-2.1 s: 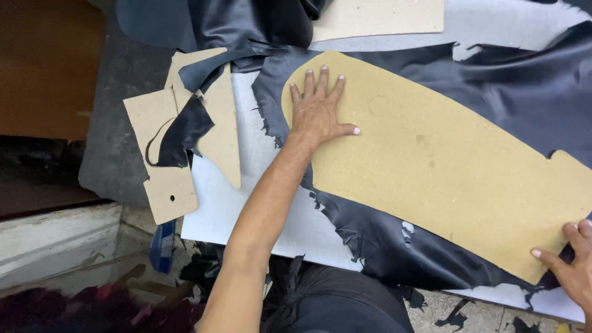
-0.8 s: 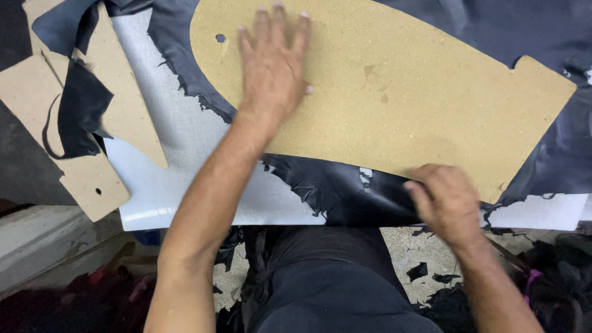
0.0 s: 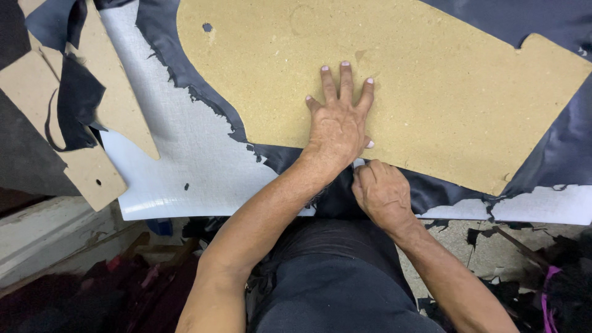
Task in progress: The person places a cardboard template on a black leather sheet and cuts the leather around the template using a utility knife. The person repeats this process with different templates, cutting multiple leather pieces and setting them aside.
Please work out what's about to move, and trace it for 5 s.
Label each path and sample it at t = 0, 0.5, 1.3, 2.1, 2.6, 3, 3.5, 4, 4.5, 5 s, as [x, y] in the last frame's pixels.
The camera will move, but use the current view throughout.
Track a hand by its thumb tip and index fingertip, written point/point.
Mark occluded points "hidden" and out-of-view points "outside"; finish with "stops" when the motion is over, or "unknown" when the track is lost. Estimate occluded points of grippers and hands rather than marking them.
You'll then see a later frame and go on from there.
large tan cardboard template: [375, 83] [375, 83] [375, 83] [375, 83] [375, 83] [375, 83] [375, 83] [388, 75] [380, 75] [367, 74]
large black leather sheet: [407, 69] [432, 56] outside outside outside [397, 5] [413, 32] stops
left hand: [369, 145]/[369, 80] [368, 146]/[366, 79] [307, 33]/outside [313, 32]/outside [312, 29]/outside [313, 31]/outside [310, 31]/outside [307, 32]/outside [292, 70]/outside [271, 69]/outside
right hand: [356, 177]/[360, 173] [355, 187]/[355, 170] outside outside outside outside outside [478, 164]/[490, 156] [467, 165]/[490, 150] [448, 160]/[475, 142]

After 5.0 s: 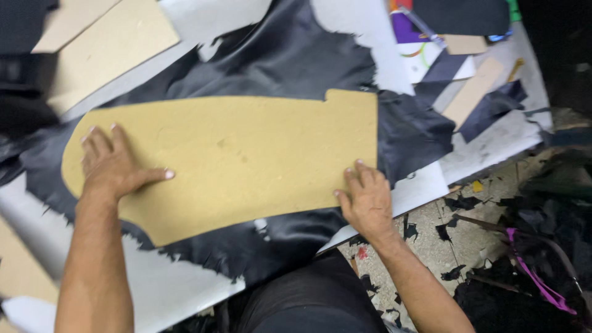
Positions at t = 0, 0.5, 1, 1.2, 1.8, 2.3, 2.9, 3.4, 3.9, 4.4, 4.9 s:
metal utility knife: [421, 25] [407, 19] [331, 51] [190, 100] [113, 105] [290, 98] [331, 126] [165, 249] [169, 247] [273, 219] [394, 214]
left hand: [172, 179]/[114, 125] [164, 183]/[104, 129] [182, 157]/[120, 120] [188, 158]/[125, 118] [192, 162]/[128, 117] [186, 169]/[119, 123] [183, 166]/[118, 120] [172, 226]/[185, 171] [167, 241]/[193, 170] [159, 244]/[183, 178] [158, 244]/[181, 178]
right hand: [339, 192]/[349, 171] [421, 28]/[419, 25] [328, 78]/[322, 69] [218, 100]/[205, 93] [148, 108]/[129, 98] [321, 114]/[300, 97] [351, 145]/[339, 131] [210, 249]/[187, 241] [200, 253]/[182, 239] [304, 230]/[283, 214] [414, 221]/[402, 214]

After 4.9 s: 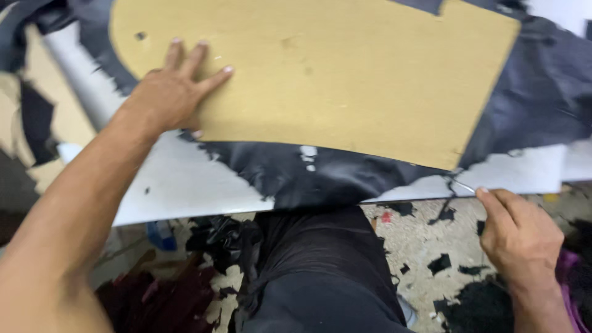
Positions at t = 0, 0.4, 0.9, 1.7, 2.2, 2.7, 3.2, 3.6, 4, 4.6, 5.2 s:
metal utility knife: [466, 187] [392, 165] [202, 96] [168, 59] [177, 73] [227, 117] [244, 161] outside [146, 16] outside outside
left hand: [195, 137]/[231, 73] [207, 131]/[239, 70] outside [170, 20]/outside [208, 6]/[218, 6] outside [214, 3]/[219, 6] [230, 34]/[195, 3] [233, 47]/[185, 3] stops
right hand: [484, 203]/[473, 189] [385, 178]/[389, 163] [204, 111]/[207, 89] [170, 76]/[174, 56] [183, 87]/[180, 70] [235, 129]/[226, 114] [249, 179]/[247, 160] outside [167, 3]/outside outside outside

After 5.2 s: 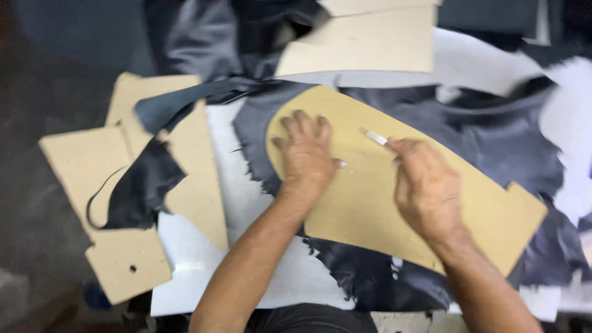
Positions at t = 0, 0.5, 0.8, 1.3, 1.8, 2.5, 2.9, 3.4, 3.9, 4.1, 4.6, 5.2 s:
large tan cardboard template: [398, 185] [398, 185] [398, 185] [398, 185] [398, 185] [398, 185] [396, 202] [401, 205] [406, 205] stops
metal utility knife: [380, 141] [556, 274] [547, 268] outside [533, 319] [547, 279] [554, 245] [526, 209] [507, 203] [504, 202] [507, 198] [525, 220]
long black leather offcut: hidden [356, 279] [356, 279] [406, 313] outside outside stops
left hand: [342, 163]/[319, 114] [340, 158]/[342, 106] [475, 258]/[489, 215] outside [466, 301]/[470, 286] [499, 265]/[508, 215] [489, 274]/[497, 227] stops
right hand: [404, 161]/[391, 142] [551, 284]/[562, 276] [533, 270]/[548, 272] outside/[510, 321] outside [539, 278]/[545, 272] [557, 256]/[563, 241] [543, 223]/[539, 210] [522, 216]/[516, 202] [520, 216]/[512, 201] [531, 210]/[513, 194] [545, 242]/[535, 219]

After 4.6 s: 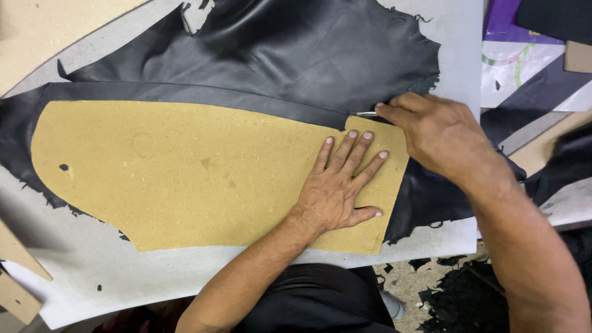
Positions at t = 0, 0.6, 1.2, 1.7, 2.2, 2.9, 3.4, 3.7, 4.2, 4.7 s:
large tan cardboard template: [222, 178] [222, 178] [222, 178] [222, 178] [224, 172] [240, 172] [270, 149] [262, 133] [270, 124] [250, 147]
metal utility knife: [372, 115] [420, 132] [425, 127] [429, 122] [490, 155] [384, 230] [399, 214] [416, 211] [423, 206] [423, 206]
left hand: [382, 215]/[383, 154] [382, 214]/[383, 152] [388, 213]/[387, 150] [388, 211]/[389, 145] [371, 202]/[374, 132] [386, 200]/[394, 135] [161, 164]/[149, 148] [128, 192]/[97, 170] [125, 185]/[100, 166] [100, 181]/[85, 164]
right hand: [408, 119]/[379, 106] [453, 152]/[430, 126] [459, 148]/[436, 123] [461, 145]/[442, 120] [491, 175]/[496, 158] [384, 233]/[394, 214] [393, 217]/[402, 204] [402, 214]/[413, 197] [408, 209]/[416, 206] [409, 206]/[414, 193]

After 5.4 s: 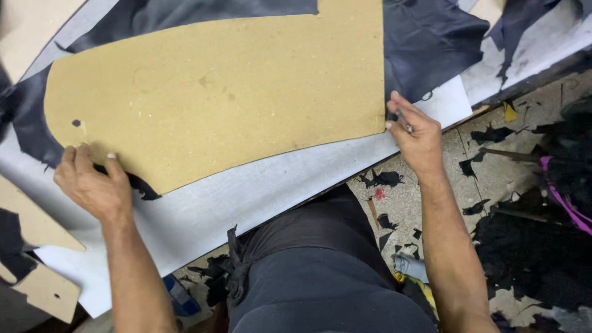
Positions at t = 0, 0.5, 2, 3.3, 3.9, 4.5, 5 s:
large tan cardboard template: [227, 93] [226, 91] [226, 91] [220, 101] [220, 99] [213, 103] [213, 103]
metal utility knife: [403, 121] [386, 162] [379, 153] [416, 101] [435, 90] [375, 45] [370, 41]
left hand: [110, 164]/[87, 149] [361, 120]/[353, 70] [357, 120]/[351, 71] [344, 141]/[335, 96] [353, 125]/[341, 72] [359, 119]/[349, 45] [355, 123]/[351, 44]
right hand: [390, 126]/[394, 101] [393, 177]/[394, 158] [385, 174]/[384, 151] [414, 120]/[418, 103] [430, 109]/[437, 88] [377, 66]/[380, 39] [371, 54]/[370, 33]

